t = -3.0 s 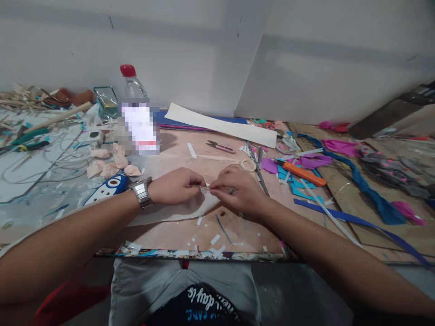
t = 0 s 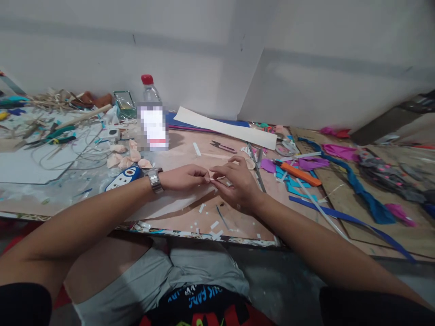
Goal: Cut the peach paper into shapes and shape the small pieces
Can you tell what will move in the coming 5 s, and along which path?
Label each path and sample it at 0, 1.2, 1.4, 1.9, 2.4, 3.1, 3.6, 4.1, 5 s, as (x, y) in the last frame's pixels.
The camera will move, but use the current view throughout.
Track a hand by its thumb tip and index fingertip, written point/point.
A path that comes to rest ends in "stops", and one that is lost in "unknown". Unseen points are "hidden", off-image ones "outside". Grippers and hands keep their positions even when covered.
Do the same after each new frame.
pale peach paper strip: (182, 198) (180, 196) (181, 196) (196, 185) (191, 193) (191, 195) (187, 195) (185, 190) (185, 185)
left hand: (212, 180)/(209, 188) (213, 180)/(200, 186) (213, 179)/(203, 185) (216, 171)/(209, 174) (213, 182)/(204, 184) (216, 182)/(208, 185) (210, 185)/(206, 187) (196, 179)/(199, 182) (194, 173)/(193, 177)
right hand: (213, 180)/(210, 171) (211, 180)/(212, 181) (211, 178)/(211, 179) (217, 170)/(215, 172) (213, 179)/(214, 181) (217, 177)/(216, 179) (220, 181)/(217, 182) (220, 178)/(218, 179) (221, 176)/(219, 178)

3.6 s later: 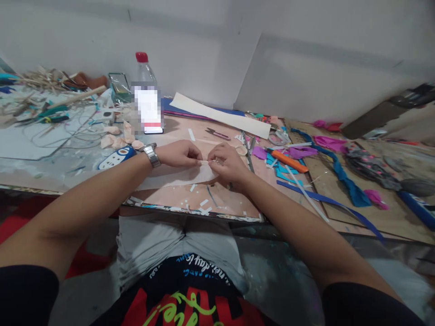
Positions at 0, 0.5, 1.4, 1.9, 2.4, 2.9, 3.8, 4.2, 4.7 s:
pale peach paper strip: (179, 174) (178, 170) (178, 165) (179, 164) (180, 164) (181, 164) (177, 176) stops
left hand: (201, 164)/(198, 167) (189, 159)/(191, 162) (187, 153)/(186, 158) (186, 153)/(184, 156) (192, 150)/(188, 156) (189, 154)/(188, 157) (207, 163)/(192, 167) (207, 164)/(191, 167) (198, 165)/(195, 170)

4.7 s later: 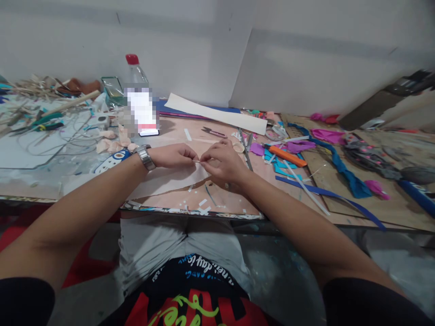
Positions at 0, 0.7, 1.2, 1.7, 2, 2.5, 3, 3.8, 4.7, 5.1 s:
left hand: (195, 166)/(192, 171) (195, 165)/(193, 170) (201, 163)/(189, 167) (201, 161)/(189, 165) (202, 160)/(193, 165) (204, 157)/(199, 160) (201, 164)/(197, 165) (202, 166)/(189, 169) (197, 160)/(199, 166) (200, 160)/(193, 166)

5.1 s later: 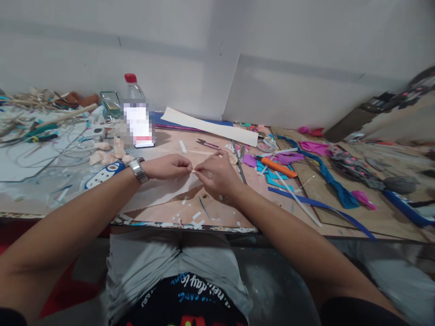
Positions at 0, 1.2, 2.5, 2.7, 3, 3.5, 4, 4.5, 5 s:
left hand: (193, 172)/(186, 178) (192, 174)/(188, 177) (198, 177)/(187, 181) (197, 178)/(185, 181) (194, 178)/(182, 181) (195, 183)/(183, 183) (186, 177)/(191, 181) (193, 174)/(189, 180) (194, 174)/(187, 178)

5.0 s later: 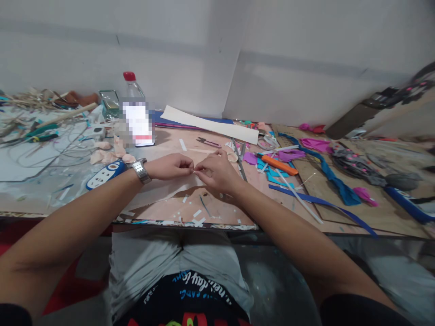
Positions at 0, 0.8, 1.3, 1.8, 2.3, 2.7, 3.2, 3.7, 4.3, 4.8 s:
pale peach paper strip: (169, 187) (175, 185) (177, 182) (174, 183) (173, 184) (171, 186) (168, 189) stops

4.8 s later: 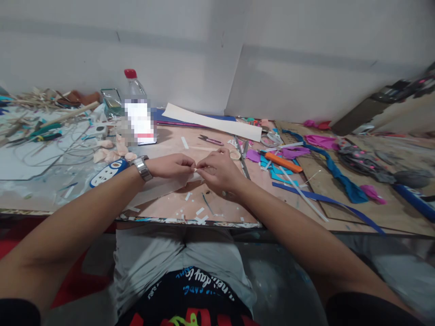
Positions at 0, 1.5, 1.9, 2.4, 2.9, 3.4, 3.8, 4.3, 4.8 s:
pale peach paper strip: (168, 186) (171, 183) (172, 182) (171, 181) (171, 183) (167, 183) (167, 182) (171, 180) (177, 179)
left hand: (197, 170)/(194, 176) (197, 169)/(195, 172) (199, 170)/(191, 174) (193, 176)/(183, 183) (196, 179)/(193, 186) (186, 179)/(191, 183) (198, 171)/(189, 178) (194, 172)/(187, 175) (195, 170)/(190, 174)

